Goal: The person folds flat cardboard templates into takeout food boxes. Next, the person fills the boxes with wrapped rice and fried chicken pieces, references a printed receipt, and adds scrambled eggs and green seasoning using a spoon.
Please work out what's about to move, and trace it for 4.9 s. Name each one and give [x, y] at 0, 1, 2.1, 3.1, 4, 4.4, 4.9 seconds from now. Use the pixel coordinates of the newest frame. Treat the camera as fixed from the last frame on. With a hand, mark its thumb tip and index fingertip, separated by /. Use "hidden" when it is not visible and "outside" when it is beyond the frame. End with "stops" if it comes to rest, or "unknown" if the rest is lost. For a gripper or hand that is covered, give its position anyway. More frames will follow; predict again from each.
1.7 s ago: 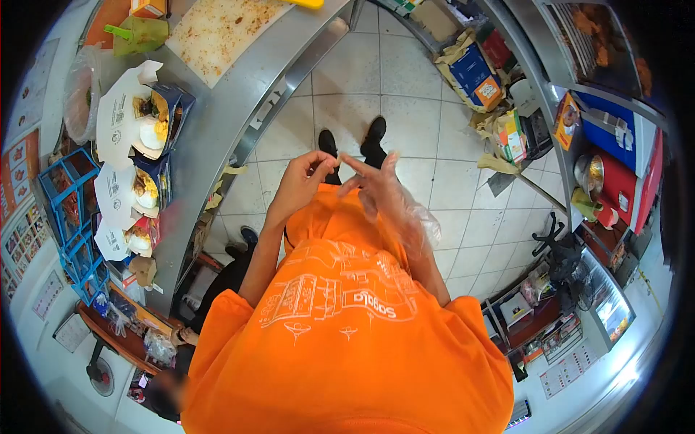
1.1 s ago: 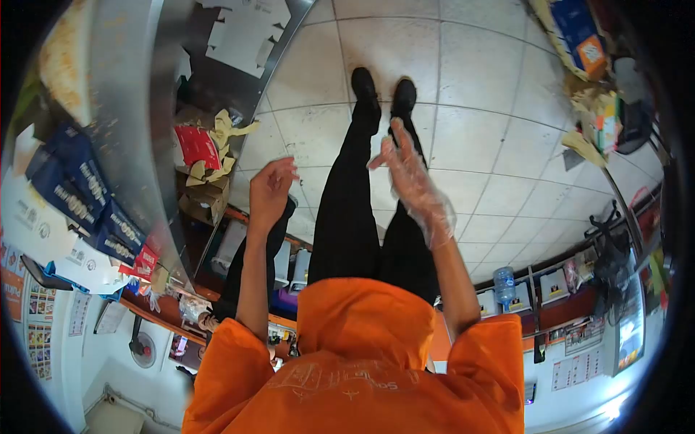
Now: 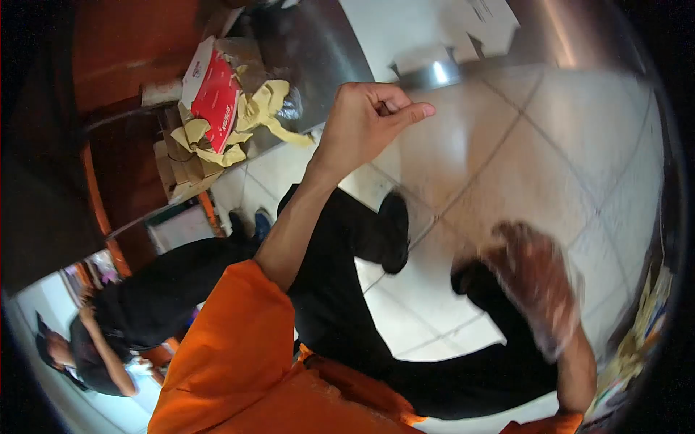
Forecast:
red and white cardboard takeout box: [214, 93] [207, 105] [178, 238] [322, 196] [375, 230] [299, 243] [276, 278]
left hand: [423, 115]/[407, 121] [229, 61]/[223, 69] [147, 219]/[155, 179] [248, 142]/[254, 114] [364, 211]/[377, 170] [255, 196]/[283, 159] [259, 255]/[294, 243]
right hand: [491, 257]/[503, 235] [460, 255]/[429, 241] [434, 91]/[408, 85] [517, 339]/[408, 141] [442, 245]/[421, 178] [371, 318]/[321, 298] [371, 316]/[353, 301]

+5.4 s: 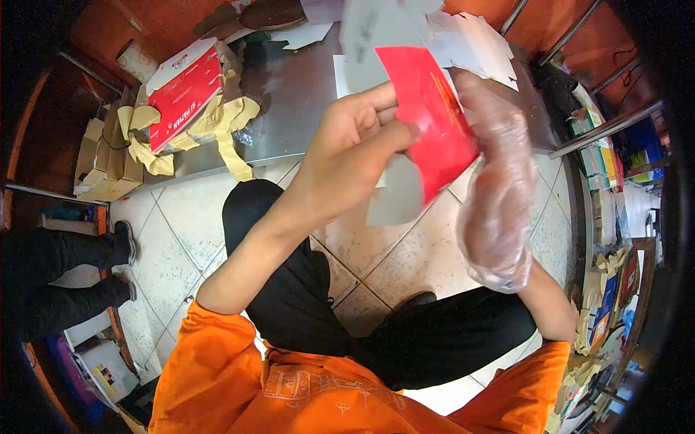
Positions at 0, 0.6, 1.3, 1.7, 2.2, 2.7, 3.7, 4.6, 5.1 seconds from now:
red and white cardboard takeout box: [413, 114] [442, 163] [420, 127] [369, 149] [392, 101] [373, 138] [452, 179] [434, 204] hidden
left hand: [416, 107]/[440, 90] [377, 145]/[403, 108] [207, 72]/[345, 59] [346, 52]/[385, 65] [360, 60]/[403, 67] [388, 79]/[431, 88] [418, 236]/[444, 135] [402, 236]/[443, 171] [399, 107]/[408, 69]
right hand: [490, 161]/[473, 80] [473, 134]/[477, 122] [563, 141]/[525, 123] [435, 199]/[455, 120] [465, 144]/[488, 84] [439, 178]/[429, 121] [494, 122]/[487, 129] [464, 152]/[463, 124] unknown

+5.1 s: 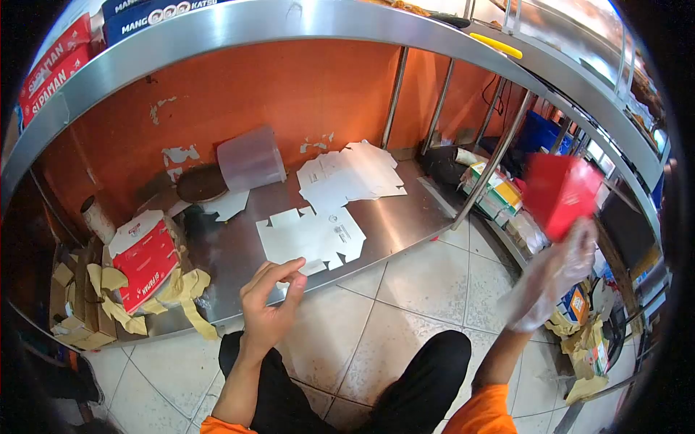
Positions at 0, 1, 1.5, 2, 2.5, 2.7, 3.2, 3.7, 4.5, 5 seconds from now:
red and white cardboard takeout box: [144, 258] [143, 261] [144, 259] [172, 224] [265, 315] [293, 294] [299, 256] [350, 274] [314, 254] [326, 268]
left hand: [302, 280]/[301, 261] [179, 248]/[167, 252] [164, 251]/[159, 265] [145, 202]/[157, 211] [213, 284]/[229, 296] [232, 276]/[250, 278] [246, 284]/[243, 261] [326, 308]/[320, 277] [243, 267]/[225, 251] [240, 264]/[254, 268]
right hand: [575, 217]/[575, 213] [340, 320]/[358, 321] [348, 305]/[360, 318] [331, 268]/[332, 268] [322, 281]/[307, 315] [322, 305]/[308, 345] [367, 245]/[369, 225] [364, 254]/[377, 218] [351, 299]/[338, 280] [353, 266]/[354, 251]

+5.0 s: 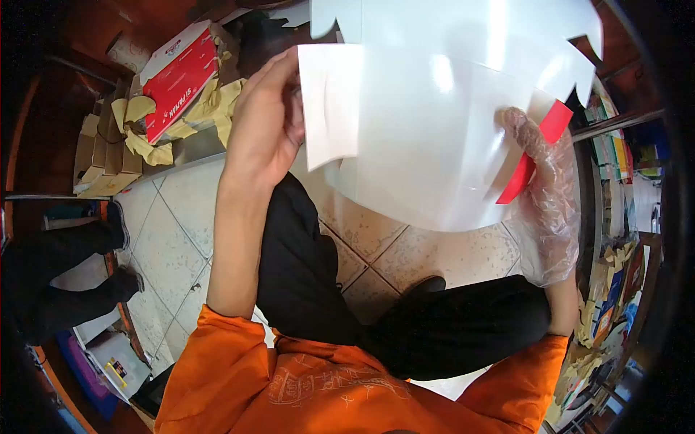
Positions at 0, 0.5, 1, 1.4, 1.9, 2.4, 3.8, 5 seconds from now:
red and white cardboard takeout box: [440, 103] [437, 128] [431, 156] [562, 94] hidden hidden hidden hidden
left hand: [288, 55]/[315, 67] [364, 82]/[340, 75] [445, 156]/[449, 112] [523, 49]/[522, 68] unknown
right hand: [509, 120]/[506, 96] [428, 167]/[455, 115] [494, 129]/[455, 89] [582, 279]/[594, 177] unknown

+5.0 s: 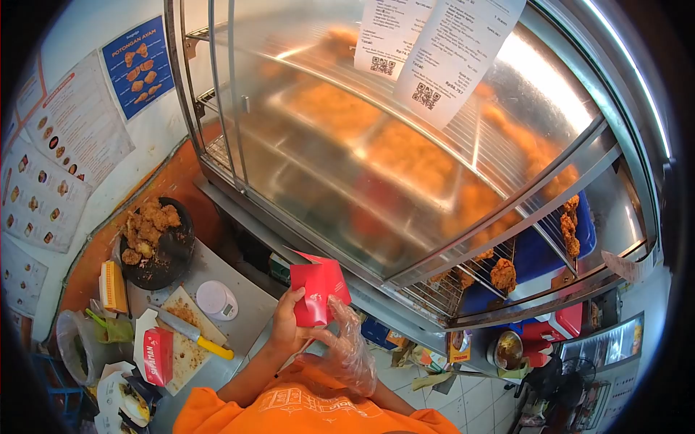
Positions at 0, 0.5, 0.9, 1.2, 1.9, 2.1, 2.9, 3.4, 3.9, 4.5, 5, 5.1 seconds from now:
red and white cardboard takeout box: [318, 291] [311, 315] [316, 308] [313, 316] [311, 327] [310, 329] [337, 312] [318, 324] [326, 331] [321, 327] stops
left hand: [299, 286]/[314, 279] [307, 296]/[317, 293] [313, 313]/[323, 318] [306, 312]/[318, 319] [306, 314]/[318, 317] [307, 316]/[316, 319] [323, 324]/[334, 328] [305, 320]/[313, 315] [308, 321]/[317, 319] [303, 316]/[309, 313] stops
right hand: [304, 349]/[312, 329] [339, 326]/[354, 296] [317, 337]/[331, 322] [315, 340]/[339, 328] [325, 345]/[329, 337] [328, 353]/[329, 346] [336, 351]/[351, 341] [338, 386]/[326, 352] [338, 390]/[319, 373] [334, 359]/[338, 365] [334, 361]/[351, 346] [325, 365]/[337, 346]

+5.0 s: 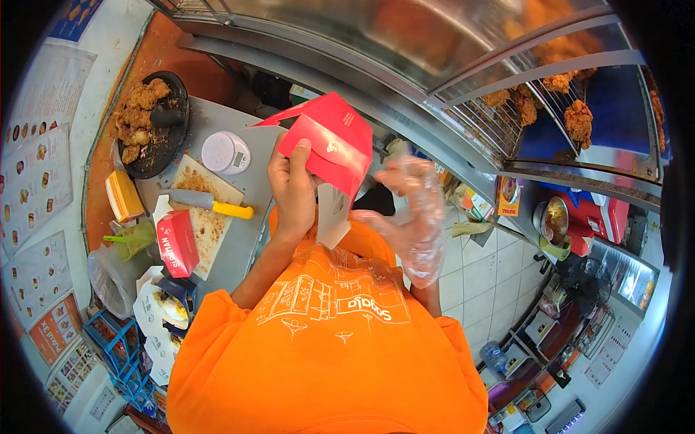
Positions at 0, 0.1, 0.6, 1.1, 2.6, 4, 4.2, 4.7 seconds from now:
red and white cardboard takeout box: [329, 150] [332, 150] [342, 144] [325, 137] [322, 201] [258, 160] stops
left hand: [302, 140]/[312, 140] [305, 140]/[317, 139] [330, 154]/[332, 140] [332, 174]/[328, 143] [289, 239]/[297, 196] [298, 178]/[296, 181] [324, 164]/[322, 169] [456, 256]/[464, 251]
right hand: [361, 211]/[387, 184] [350, 216]/[366, 184] [387, 182]/[392, 163] [367, 191]/[367, 170] [290, 219]/[289, 190] [342, 176]/[321, 183] [381, 191]/[359, 177] [481, 222]/[473, 207]

